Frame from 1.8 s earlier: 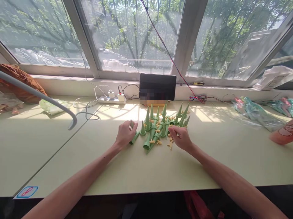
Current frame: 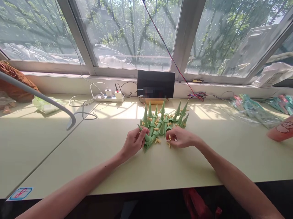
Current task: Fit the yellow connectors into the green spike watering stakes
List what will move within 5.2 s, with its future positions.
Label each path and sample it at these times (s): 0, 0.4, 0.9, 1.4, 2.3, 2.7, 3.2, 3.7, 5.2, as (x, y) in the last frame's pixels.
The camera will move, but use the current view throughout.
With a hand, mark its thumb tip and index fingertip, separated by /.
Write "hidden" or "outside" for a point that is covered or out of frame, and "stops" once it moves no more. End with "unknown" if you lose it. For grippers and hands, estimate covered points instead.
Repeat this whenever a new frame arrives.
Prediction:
green spike watering stake: (142, 131) (142, 130) (142, 127) (144, 127) (146, 130) (147, 130) (146, 130) (147, 131) (151, 131)
small yellow connector: (169, 143) (169, 145) (167, 143) (161, 142) (155, 138) (154, 138) (154, 137) (154, 138) (157, 133)
left hand: (146, 129)/(147, 135) (148, 130)/(147, 137) (149, 130)/(148, 131) (150, 131)/(149, 132) (151, 133)/(150, 135) (152, 133)/(151, 136) (152, 133)/(151, 135) (152, 134)/(151, 137) (153, 139)/(152, 133)
right hand: (172, 142)/(169, 143) (172, 144)/(168, 144) (167, 148)/(168, 146) (161, 145)/(163, 146) (157, 138)/(158, 137) (157, 138)/(157, 137) (156, 138)/(158, 138) (156, 138)/(158, 140) (159, 134)/(159, 135)

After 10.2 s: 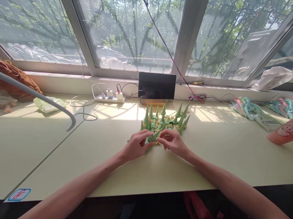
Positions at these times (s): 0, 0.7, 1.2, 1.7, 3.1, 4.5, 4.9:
right hand: (158, 139)/(161, 140) (160, 138)/(164, 143) (160, 139)/(164, 144) (160, 138)/(164, 144) (159, 138)/(158, 139) (157, 139)/(163, 147) (157, 137)/(160, 140)

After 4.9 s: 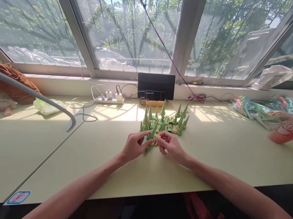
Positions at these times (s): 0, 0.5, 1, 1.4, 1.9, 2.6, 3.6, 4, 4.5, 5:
green spike watering stake: (153, 133) (152, 132) (152, 135) (152, 137) (153, 136) (154, 137) (156, 137) (157, 139) (157, 139) (157, 136)
small yellow connector: (157, 137) (156, 138) (156, 142) (155, 143) (156, 142) (158, 143) stops
left hand: (153, 140)/(152, 134) (153, 140)/(151, 136) (154, 143)/(151, 142) (154, 144)/(150, 145) (154, 145)/(152, 143) (154, 146)/(153, 142) (154, 146)/(155, 139) (154, 146)/(158, 140) (154, 144)/(158, 139) (154, 143)/(157, 136)
right hand: (157, 138)/(159, 141) (159, 139)/(157, 137) (163, 141)/(157, 144) (163, 143)/(157, 146) (161, 142)/(158, 145) (160, 139)/(160, 144) (159, 138)/(162, 142) (159, 140)/(161, 143) (159, 142)/(162, 145) (159, 140)/(162, 145)

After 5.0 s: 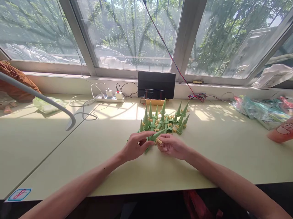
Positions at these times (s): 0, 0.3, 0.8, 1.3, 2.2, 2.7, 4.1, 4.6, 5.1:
left hand: (154, 141)/(156, 135) (154, 141)/(156, 135) (154, 142)/(157, 133) (154, 142)/(157, 135) (155, 143)/(156, 138) (155, 143)/(156, 137) (155, 141)/(156, 138) (156, 141)/(152, 147) (157, 142)/(152, 148)

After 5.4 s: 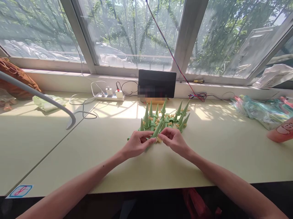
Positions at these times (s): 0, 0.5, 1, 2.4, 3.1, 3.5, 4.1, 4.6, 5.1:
green spike watering stake: (157, 131) (157, 130) (158, 132) (154, 130) (153, 141) (151, 139) (152, 141) stops
left hand: (156, 139)/(157, 140) (157, 137)/(159, 139) (159, 141)/(158, 147) (156, 138)/(154, 130) (159, 145)/(157, 142) (158, 147)/(155, 143) (157, 146)/(155, 143) (156, 142)/(154, 141) (157, 146)/(157, 142)
right hand: (158, 135)/(162, 139) (157, 140)/(161, 140) (156, 141)/(162, 144) (171, 128)/(169, 134) (169, 125)/(175, 134) (169, 127)/(176, 134) (170, 134)/(173, 135) (169, 137)/(174, 138) (167, 142)/(171, 143)

